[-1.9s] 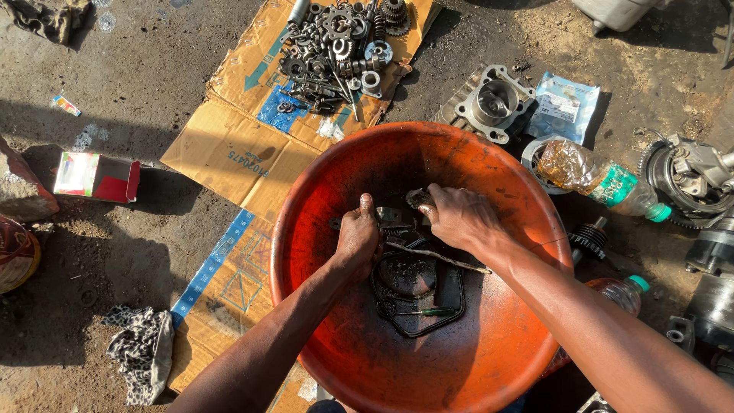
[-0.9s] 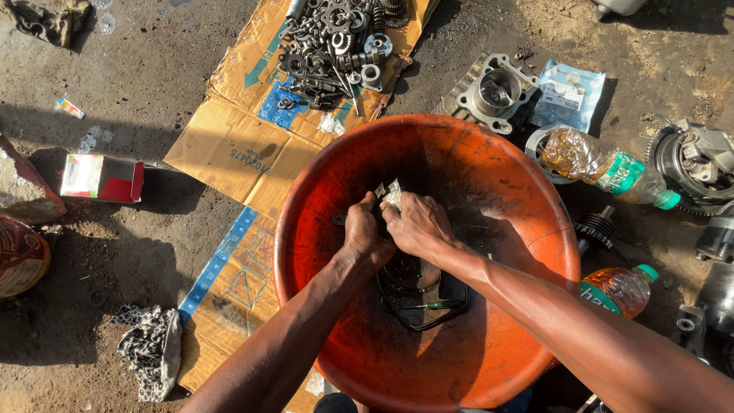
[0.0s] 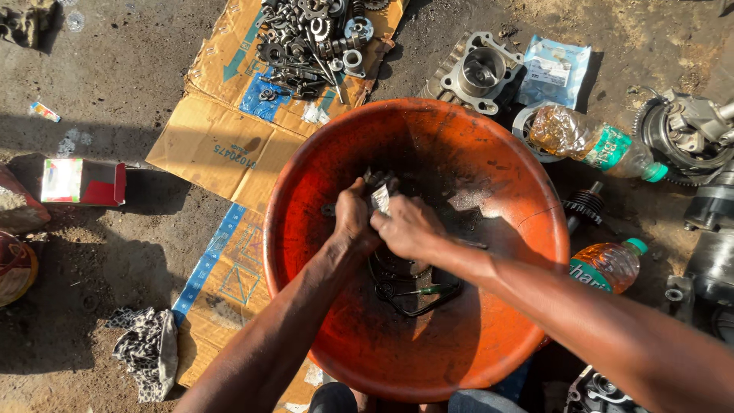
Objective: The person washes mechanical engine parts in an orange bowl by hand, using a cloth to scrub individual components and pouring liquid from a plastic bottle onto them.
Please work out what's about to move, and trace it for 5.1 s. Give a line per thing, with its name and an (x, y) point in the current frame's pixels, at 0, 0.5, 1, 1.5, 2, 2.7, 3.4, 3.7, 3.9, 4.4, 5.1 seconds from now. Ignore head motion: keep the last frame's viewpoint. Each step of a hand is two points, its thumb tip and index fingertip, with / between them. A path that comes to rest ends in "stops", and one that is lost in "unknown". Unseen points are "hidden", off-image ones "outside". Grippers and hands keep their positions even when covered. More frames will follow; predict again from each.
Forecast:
small grey scrubbing cloth: (381, 198) (387, 184) (393, 195) (380, 213) (384, 209) (425, 155) (394, 190) (381, 200) (381, 208) (395, 203) (390, 193)
small dark metal plate: (372, 192) (375, 207) (381, 203) (373, 199) (374, 201) (378, 214) (379, 211) (370, 220) (369, 221) (380, 215) (378, 201)
left hand: (365, 181)/(393, 183) (360, 190)/(379, 187) (371, 191)/(392, 192) (369, 190)/(390, 193) (366, 189)/(389, 193) (365, 187)/(389, 186) (389, 211)/(398, 213) (377, 219)/(383, 216) (372, 220)/(379, 214) (380, 222)/(382, 225) (386, 209)/(393, 215)
right hand: (377, 211)/(399, 219) (378, 203)/(399, 210) (386, 214)/(403, 226) (381, 221)/(399, 235) (384, 223)/(404, 230) (420, 169)/(443, 176) (401, 195)/(398, 179) (389, 209)/(378, 199) (403, 217)/(376, 205) (425, 203)/(400, 192) (406, 196)/(390, 184)

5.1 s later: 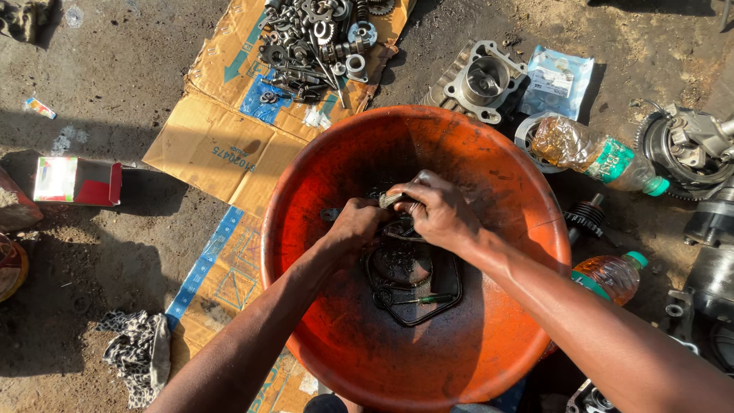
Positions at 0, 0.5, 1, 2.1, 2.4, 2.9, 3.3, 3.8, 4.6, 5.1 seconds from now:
small grey scrubbing cloth: (392, 198) (410, 191) (383, 199) (413, 187) (398, 194) (372, 227) (373, 209) (377, 231) (367, 228) (365, 200)
small dark metal plate: (380, 205) (370, 207) (369, 219) (379, 216) (368, 212) (367, 213) (362, 212) (368, 215) (364, 214) (370, 223)
left hand: (388, 214)/(394, 220) (383, 202)/(382, 215) (354, 181)/(385, 218) (387, 216)/(352, 205) (359, 177)/(367, 195) (369, 192)/(404, 193) (364, 179)/(378, 189) (374, 182)/(397, 193) (372, 192)/(397, 198) (367, 192)/(386, 194)
right hand: (409, 201)/(393, 189) (423, 195)/(414, 182) (395, 205)/(384, 195) (424, 198)/(416, 184) (400, 203)/(405, 194) (368, 238)/(366, 220) (377, 230)/(374, 214) (386, 242)/(379, 224) (375, 234)/(374, 219) (372, 215)/(373, 202)

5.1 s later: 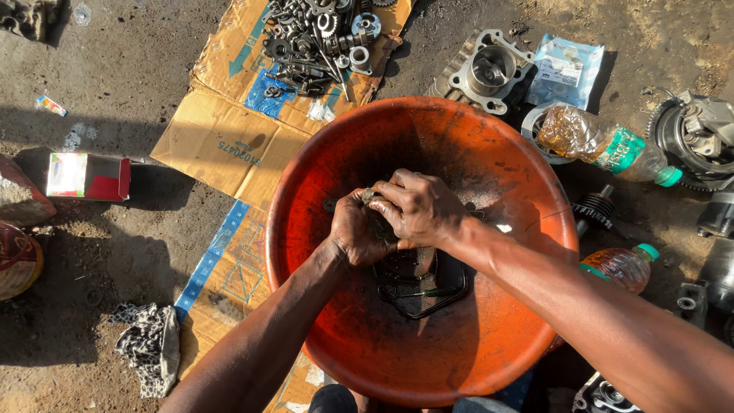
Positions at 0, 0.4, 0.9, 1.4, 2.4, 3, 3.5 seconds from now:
small grey scrubbing cloth: (369, 197) (376, 230) (449, 194) (448, 200) hidden (468, 189) hidden
small dark metal plate: (374, 220) (374, 209) (376, 225) (383, 225) (391, 225) (368, 257) hidden
black rubber gasket loop: (421, 280) (421, 280) (421, 280) (421, 280) (421, 280) (438, 252) (437, 270)
thin pale stick: (437, 244) (437, 244) (437, 244) (437, 244) (437, 244) (417, 207) (427, 199)
left hand: (371, 189)/(390, 191) (370, 189)/(397, 191) (378, 194)/(408, 202) (389, 221)/(396, 204) (391, 251)/(406, 202) (348, 287)/(375, 270) (384, 248)/(379, 244)
right hand: (376, 213)/(377, 199) (383, 240)/(380, 224) (440, 199)/(452, 175) (444, 212)/(440, 202) (466, 244)/(459, 243) (463, 212)/(455, 203) (454, 227)/(449, 209)

